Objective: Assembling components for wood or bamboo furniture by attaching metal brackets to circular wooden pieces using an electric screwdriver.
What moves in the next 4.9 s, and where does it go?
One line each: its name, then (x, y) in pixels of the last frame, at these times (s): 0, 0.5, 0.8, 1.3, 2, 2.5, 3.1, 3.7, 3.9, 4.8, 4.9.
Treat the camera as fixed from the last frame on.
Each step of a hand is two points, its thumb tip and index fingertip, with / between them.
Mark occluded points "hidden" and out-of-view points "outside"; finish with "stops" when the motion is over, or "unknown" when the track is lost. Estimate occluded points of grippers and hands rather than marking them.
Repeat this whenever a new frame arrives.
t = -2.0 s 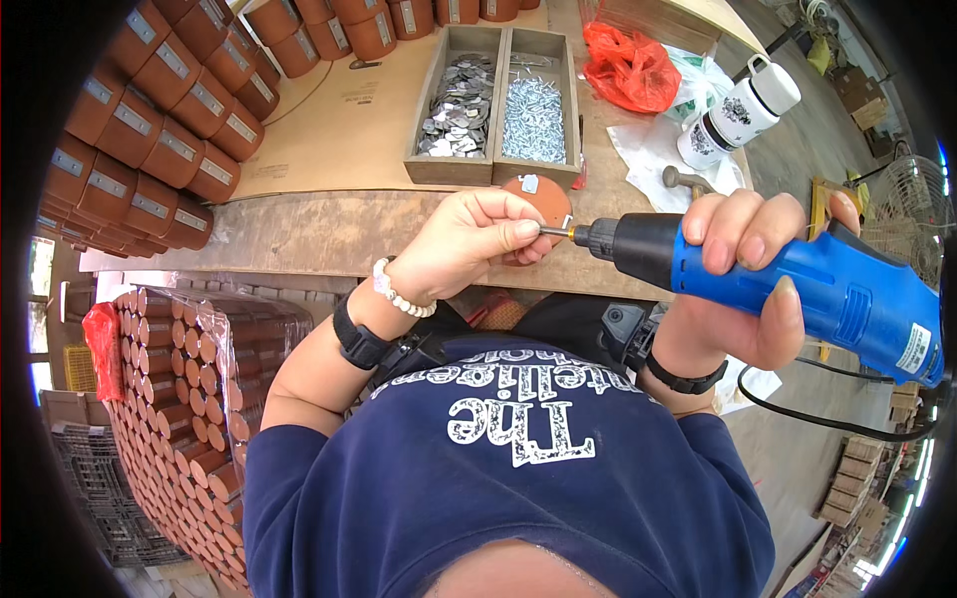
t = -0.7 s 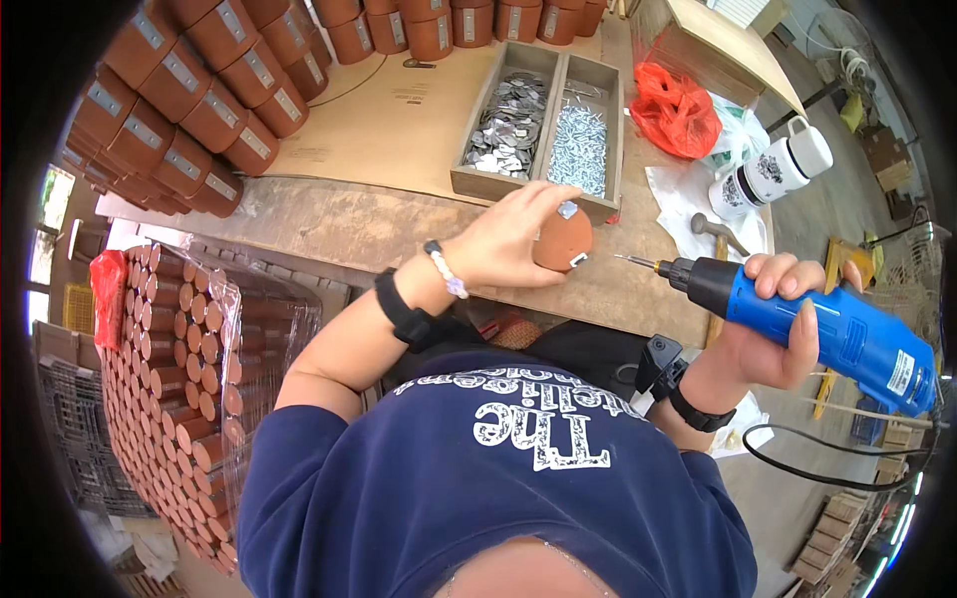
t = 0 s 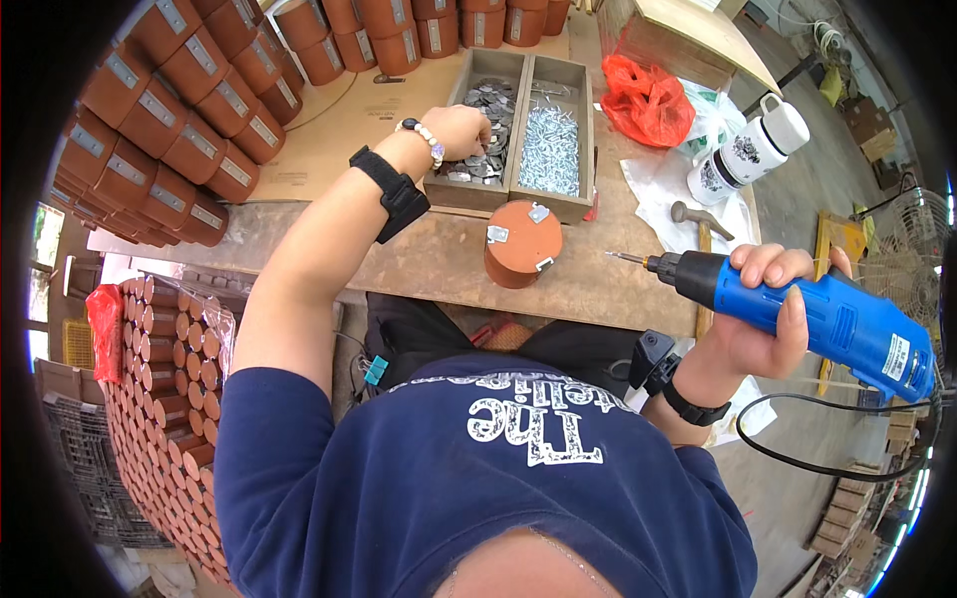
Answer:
blue electric screwdriver: (800, 309) (794, 309) (789, 301) (784, 300) (758, 276) (745, 257) (719, 230) (705, 219) (707, 215) (705, 222) (705, 223)
small silver screw: (613, 254) (608, 260) (598, 261) (593, 262) (559, 267) (540, 261) (528, 255) (522, 254) stops
left hand: (478, 151)/(480, 142) (478, 152)/(477, 142) (530, 243)/(538, 242) (529, 283)/(537, 239) (527, 278)/(525, 254) stops
right hand: (798, 306)/(840, 242) (799, 304)/(836, 237) (798, 298)/(830, 227) (790, 295)/(827, 224) (746, 275)/(782, 190) (697, 248)/(748, 164) (628, 221)/(688, 140) (588, 222)/(652, 136) (597, 219)/(660, 130) unknown

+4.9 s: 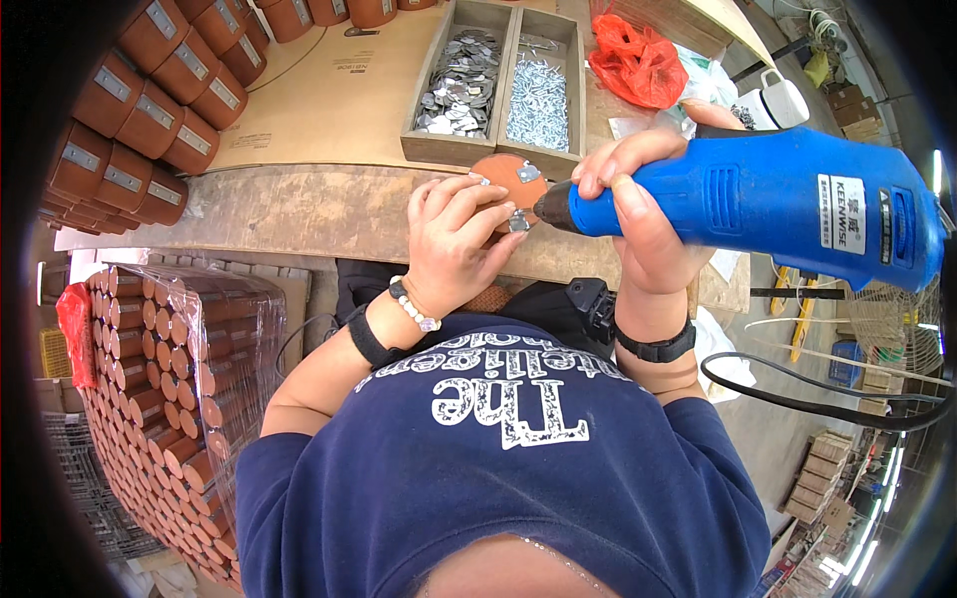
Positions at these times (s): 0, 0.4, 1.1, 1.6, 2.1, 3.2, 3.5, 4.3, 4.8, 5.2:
blue electric screwdriver: (733, 191) (727, 161) (681, 102) (686, 112) (649, 107) (774, 190) (769, 236) (760, 214) (760, 207) (754, 171)
brown wooden cylinder with brackets: (507, 189) (507, 188) (505, 190) (501, 189) (498, 187) (506, 188) (503, 199) (500, 210) (503, 203) (505, 196)
right hand: (615, 181)/(692, 94) (585, 165)/(648, 80) (571, 121)/(588, 119) (573, 123)/(595, 115) (548, 125)/(588, 79) (724, 170)/(751, 115) (740, 220)/(763, 159) (692, 204)/(719, 158) (687, 198)/(718, 150) (681, 167)/(721, 101)

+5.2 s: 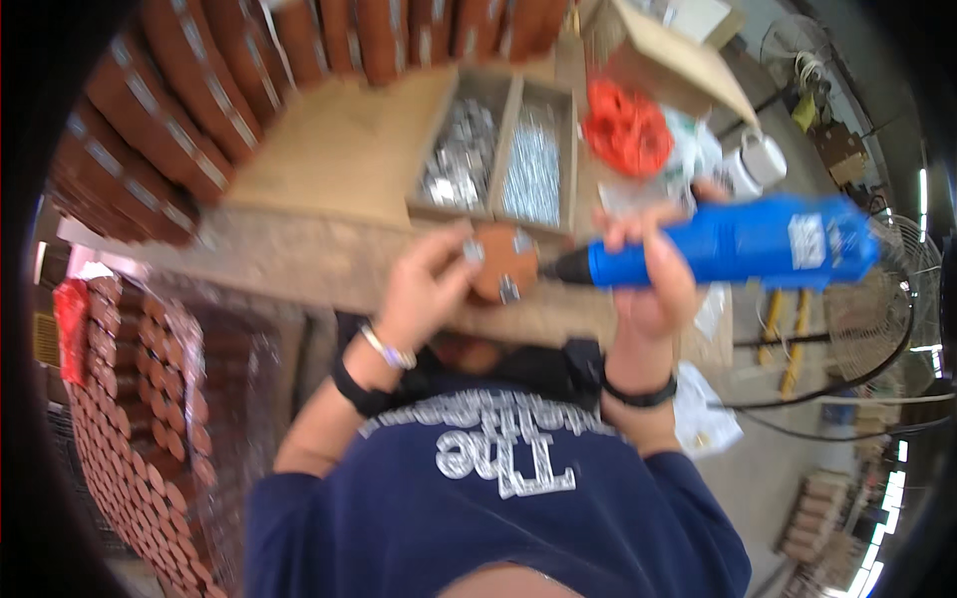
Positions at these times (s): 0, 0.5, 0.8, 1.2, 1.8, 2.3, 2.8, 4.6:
blue electric screwdriver: (718, 247) (641, 208) (635, 201) (699, 215) (614, 197) (610, 204) stops
wooden-handled hammer: (682, 317) (682, 317) (682, 317) (682, 317) (682, 317) (682, 317) (712, 326) (670, 259)
small metal plate: (508, 289) (520, 287) (521, 286) (511, 288) (519, 284) (507, 263) (484, 280) (500, 283)
left hand: (477, 265)/(471, 236) (480, 250)/(477, 250) (484, 250)/(479, 253) (471, 247)/(462, 229) (506, 310)/(486, 227) (495, 302)/(467, 221) (504, 307)/(479, 230) (512, 312)/(487, 232)
right hand: (656, 244)/(698, 178) (606, 190)/(647, 120) (597, 187)/(641, 111) (684, 195)/(704, 178) (598, 215)/(617, 192) (645, 278)/(650, 265) (697, 343)/(699, 350) (630, 354)/(640, 344)

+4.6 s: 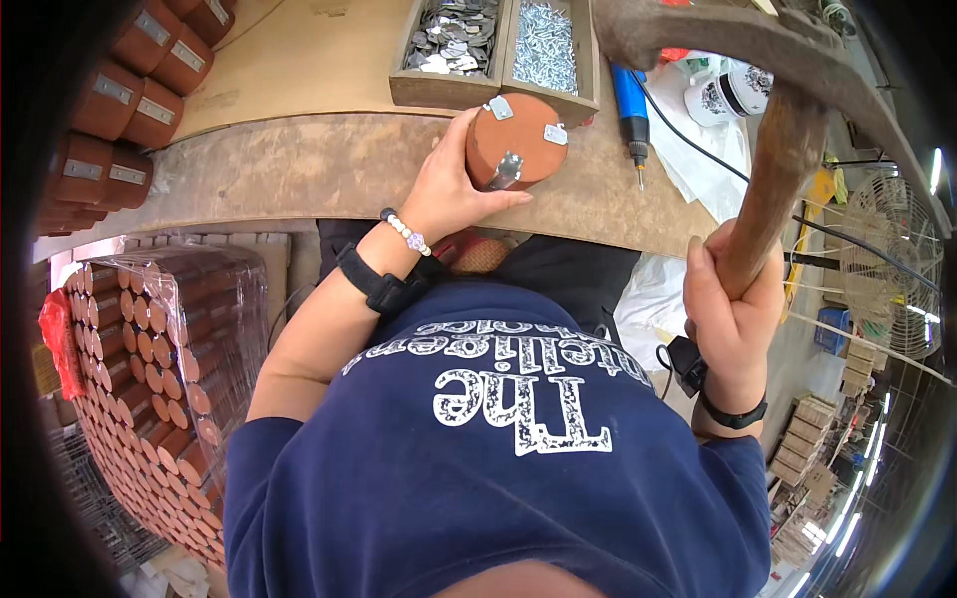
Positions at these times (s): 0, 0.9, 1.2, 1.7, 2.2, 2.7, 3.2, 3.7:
wooden-handled hammer: (785, 149) (690, 216) (703, 284) (699, 276) (714, 173) (703, 179) stops
left hand: (524, 201)/(489, 108) (513, 202)/(483, 100) (503, 196)/(506, 92) (513, 201)/(497, 100) (507, 182)/(500, 96) (482, 144)/(469, 118) (480, 114)/(475, 113) (521, 193)/(530, 127)
right hand: (679, 256)/(691, 245) (640, 283)/(650, 274) (665, 324)/(673, 316) (669, 301)/(673, 296) (694, 188)/(695, 189) (717, 228)/(725, 204) (632, 223)/(633, 191) (708, 340)/(753, 292)

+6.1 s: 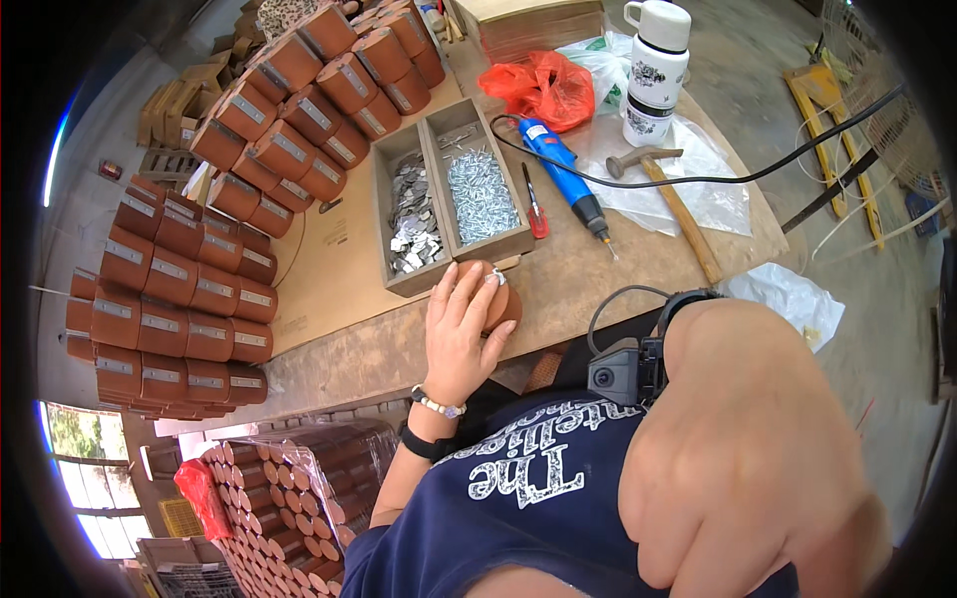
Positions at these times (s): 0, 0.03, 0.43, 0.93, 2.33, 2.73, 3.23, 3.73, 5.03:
brown wooden cylinder with brackets: (486, 296) (484, 296) (486, 304) (480, 300) (324, 173) (346, 155) stops
small metal plate: hidden hidden hidden (479, 320) (315, 170) (345, 153) (351, 155) (353, 151) hidden
left hand: (506, 321)/(492, 279) (505, 321)/(492, 278) (512, 329)/(487, 276) (508, 340)/(444, 274) (327, 182)/(300, 178) (354, 161)/(324, 152) (363, 163)/(329, 159) (361, 175)/(333, 171) (356, 533)/(355, 540)
right hand: (713, 567)/(773, 581) (717, 566)/(778, 579) (753, 552)/(740, 565) (600, 273)/(603, 268) (598, 290)/(606, 296) (600, 295)/(607, 299) (602, 292)/(605, 294) (606, 290)/(609, 292) (641, 242)/(646, 236)

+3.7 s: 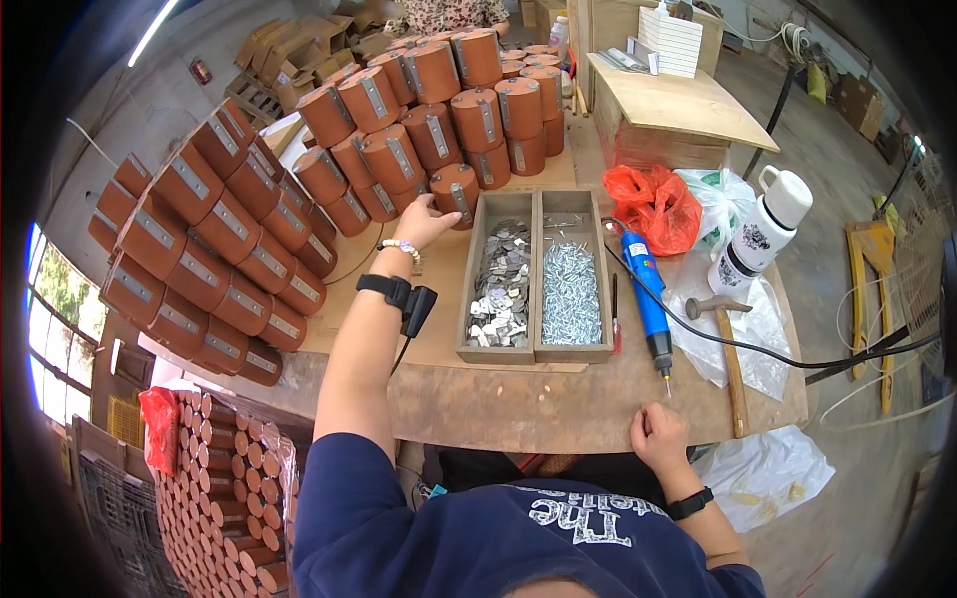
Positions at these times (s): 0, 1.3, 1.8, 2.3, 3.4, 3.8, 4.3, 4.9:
blue electric screwdriver: (646, 295) (646, 295) (646, 295) (646, 295) (646, 295) (646, 295) (639, 272) (664, 250)
brown wooden cylinder with brackets: hidden hidden (232, 515) (233, 514) (517, 428) (564, 412) (558, 410) (566, 399)
left hand: (457, 217)/(428, 197) (302, 533)/(298, 538) (236, 515)/(225, 526) (240, 516)/(217, 519) (523, 461)/(528, 397) (567, 442)/(560, 376) (556, 451)/(541, 382) (551, 445)/(537, 382)
right hand: (642, 414)/(645, 417) (684, 377)/(690, 372) (693, 379)/(705, 359) (761, 364)/(766, 363) (658, 404)/(664, 395) (641, 390)/(643, 381) (631, 322)/(635, 291) (654, 288)/(678, 233)

